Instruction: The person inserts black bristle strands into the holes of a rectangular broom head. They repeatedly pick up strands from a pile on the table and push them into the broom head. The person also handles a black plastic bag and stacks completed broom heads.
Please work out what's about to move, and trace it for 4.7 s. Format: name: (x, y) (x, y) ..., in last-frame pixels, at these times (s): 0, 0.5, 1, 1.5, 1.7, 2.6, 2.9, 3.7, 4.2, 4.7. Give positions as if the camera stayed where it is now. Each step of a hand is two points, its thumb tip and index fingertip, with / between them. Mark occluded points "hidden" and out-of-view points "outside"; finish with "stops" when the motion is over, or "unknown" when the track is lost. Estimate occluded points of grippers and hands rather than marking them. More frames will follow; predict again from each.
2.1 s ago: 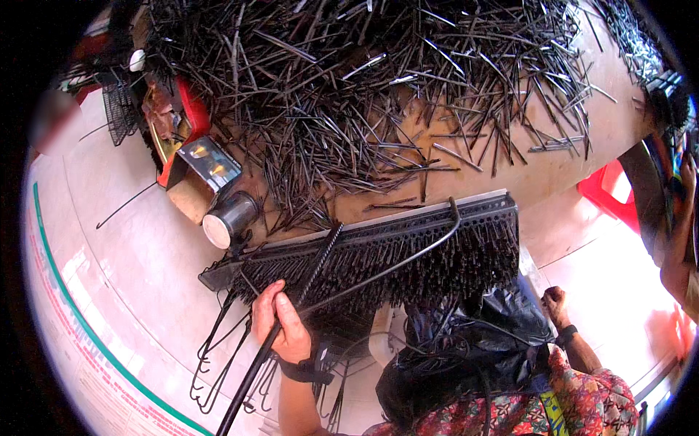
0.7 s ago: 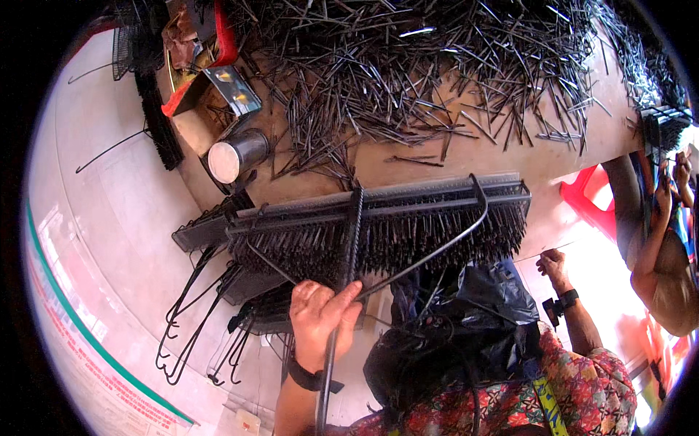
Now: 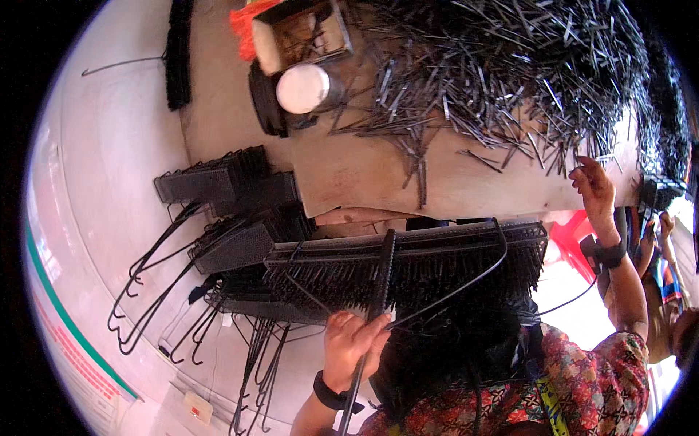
black hooked rack filled with strands: (402, 267) (376, 256) (341, 256) (261, 257) (258, 256) (237, 233) (224, 234) (215, 242) (199, 221) (199, 233)
left hand: (386, 333)/(387, 318) (358, 324)/(358, 311) (322, 321)/(320, 306) (238, 319)/(240, 310) (226, 316)/(233, 309) (200, 314)/(207, 312) (199, 311)/(206, 308) (203, 313)/(212, 314) (193, 296)/(200, 294) (194, 292)/(202, 289)
right hand: (578, 173)/(578, 159) (551, 156)/(548, 151) (440, 115)/(433, 105) (263, 125)/(247, 118) (261, 117)/(258, 109) (280, 117)/(274, 106) (281, 115)/(277, 106) (285, 121)/(283, 109) (282, 120)/(281, 107) (312, 110)/(302, 83)

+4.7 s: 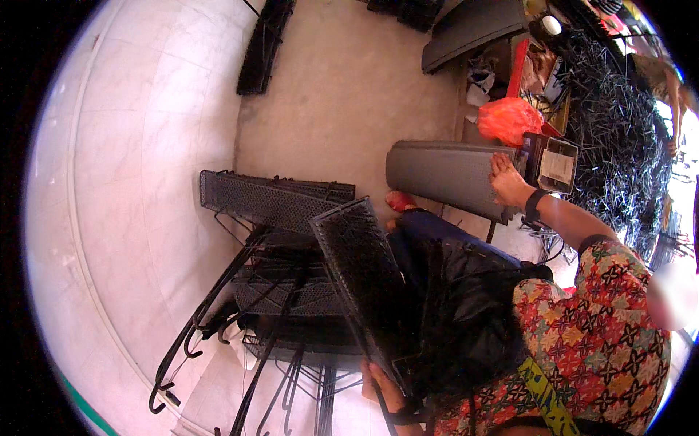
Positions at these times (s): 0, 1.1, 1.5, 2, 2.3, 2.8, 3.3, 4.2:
black hooked rack filled with strands: (366, 289) (381, 312) (340, 276) (285, 259) (262, 267) (272, 262) (257, 230) (313, 151)
left hand: (372, 361)/(367, 355) (404, 393)/(406, 385) (354, 370)/(352, 366) (295, 347)/(296, 341) (272, 332)/(286, 332) (248, 307)/(262, 305) (237, 274)/(246, 278) (300, 207)/(313, 208)
right hand: (499, 202)/(494, 174) (522, 235)/(516, 228) (521, 258)/(517, 252) (533, 228)/(533, 223) (482, 189)/(481, 184) (384, 177)/(383, 173) (353, 197)/(346, 192) (219, 276)/(236, 259)

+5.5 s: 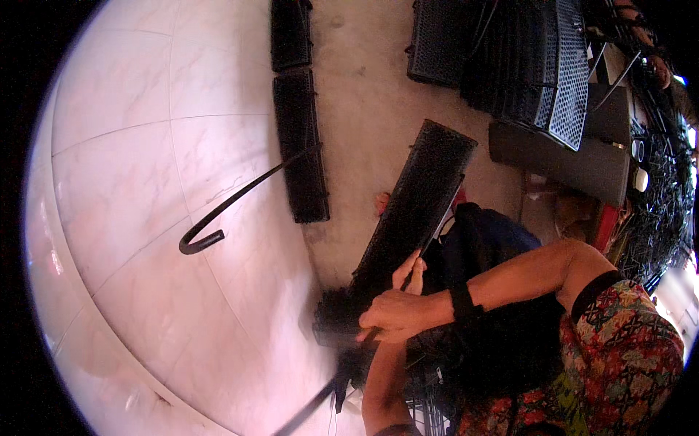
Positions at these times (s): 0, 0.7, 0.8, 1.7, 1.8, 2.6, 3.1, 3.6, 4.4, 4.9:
black hooked rack filled with strands: (406, 218) (355, 205) (347, 213) (325, 245) (316, 244) (285, 165) (298, 132) (305, 126) (294, 125) (324, 118)
black hooked rack filled with strands: (300, 147) (295, 148) (295, 150) (289, 134) (289, 131) (299, 93) (319, 119) (331, 117) (326, 94) (366, 100)
left hand: (420, 262)/(418, 251) (358, 283)/(361, 277) (354, 286)/(359, 282) (328, 313)/(330, 305) (321, 310)/(323, 303) (284, 220)/(284, 214) (276, 176)/(277, 171) (275, 175)/(277, 172) (277, 174)/(278, 171) (270, 189)/(263, 181)
right hand: (375, 343)/(374, 327) (187, 263)/(207, 237) (186, 267)/(213, 244) (357, 228)/(343, 213) (363, 231)/(359, 217) (382, 231)/(380, 208) (361, 252)/(360, 225) (373, 255)/(375, 227) (207, 295)/(215, 269) (198, 253)/(199, 213)

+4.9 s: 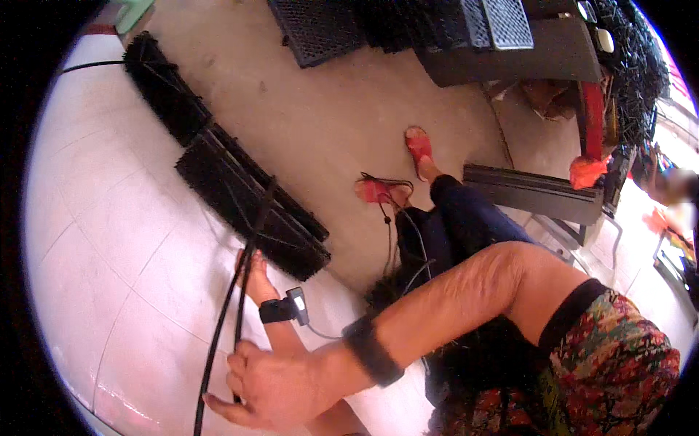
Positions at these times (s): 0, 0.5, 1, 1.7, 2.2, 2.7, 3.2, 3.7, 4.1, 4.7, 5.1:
black hooked rack filled with strands: (249, 209) (533, 136) stops
black hooked rack filled with strands: (271, 185) (532, 131) stops
left hand: (257, 258)/(246, 253) (365, 305)/(354, 296) (394, 224)/(390, 245) (419, 211)/(406, 216) (478, 153)/(471, 158) (509, 115)/(487, 111) (392, 143)/(383, 132) (443, 189)/(424, 160) (425, 189)/(410, 168) (395, 175)/(380, 168) (366, 128)/(344, 114)
right hand: (258, 411)/(233, 388) (528, 195)/(533, 182) (513, 173)/(512, 196) (455, 236)/(463, 231) (489, 191)/(482, 186) (512, 191)/(494, 187) (433, 337)/(430, 340) (437, 344)/(434, 342) (470, 317)/(452, 324) (459, 300)/(454, 311) (478, 272)/(473, 284)

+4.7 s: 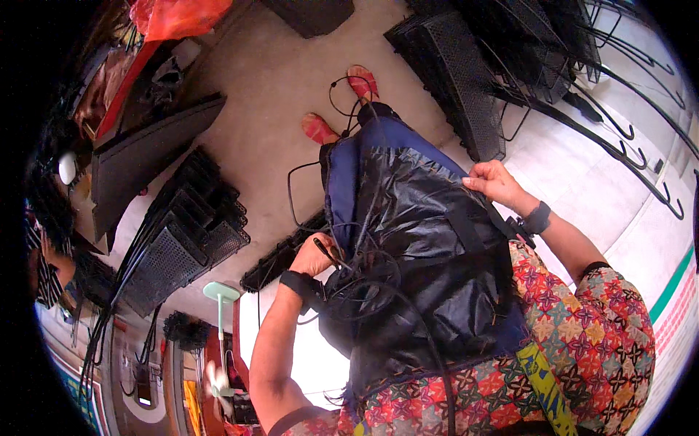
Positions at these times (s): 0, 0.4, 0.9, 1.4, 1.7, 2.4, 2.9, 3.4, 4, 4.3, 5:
empty black perforated hooked rack: (467, 85) (467, 85) (467, 85) (467, 85) (464, 79) (439, 77) (421, 46) outside hidden hidden hidden
left hand: (340, 253)/(337, 251) (320, 278)/(315, 282) (322, 294)/(325, 296) (278, 299)/(281, 295) (267, 313)/(269, 308) (247, 273)/(254, 269) (152, 65)/(151, 50) unknown
right hand: (463, 181)/(470, 189) (439, 171)/(451, 174) (437, 178)/(448, 185) (501, 133)/(502, 145) (527, 120)/(532, 127) (505, 119)/(501, 122) (513, 115)/(505, 125) (570, 60)/(549, 85) unknown

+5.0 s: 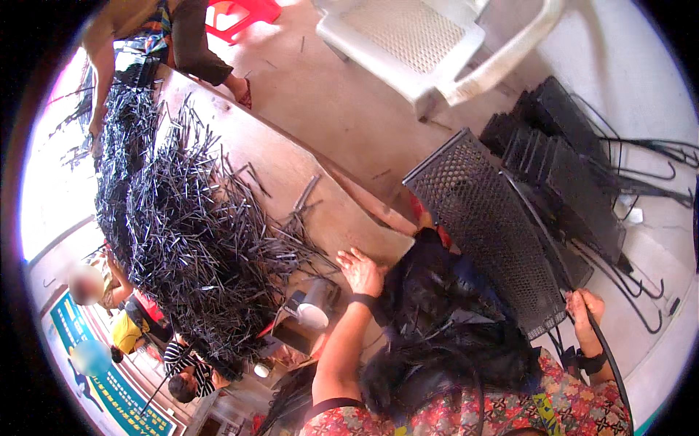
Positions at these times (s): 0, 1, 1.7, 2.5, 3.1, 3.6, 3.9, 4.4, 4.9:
empty black perforated hooked rack: (491, 231) (449, 143) (450, 111) (412, 91) (452, 142) (482, 139) (482, 140) (458, 123) (416, 104)
left hand: (383, 268)/(351, 248) (275, 199)/(250, 182) (336, 205)/(296, 165) (343, 203)/(302, 165) (321, 194)/(290, 157) (482, 283)/(500, 273) (478, 310)/(473, 310) (463, 260)/(460, 250) (337, 201)/(297, 177)
right hand: (576, 294)/(569, 297) (574, 212)/(569, 215) (561, 180)/(553, 191) (527, 124)/(524, 133) (544, 157)/(541, 165) (572, 159)/(564, 164) (569, 164)/(562, 167) (569, 175)/(561, 182) (607, 174)/(596, 179)

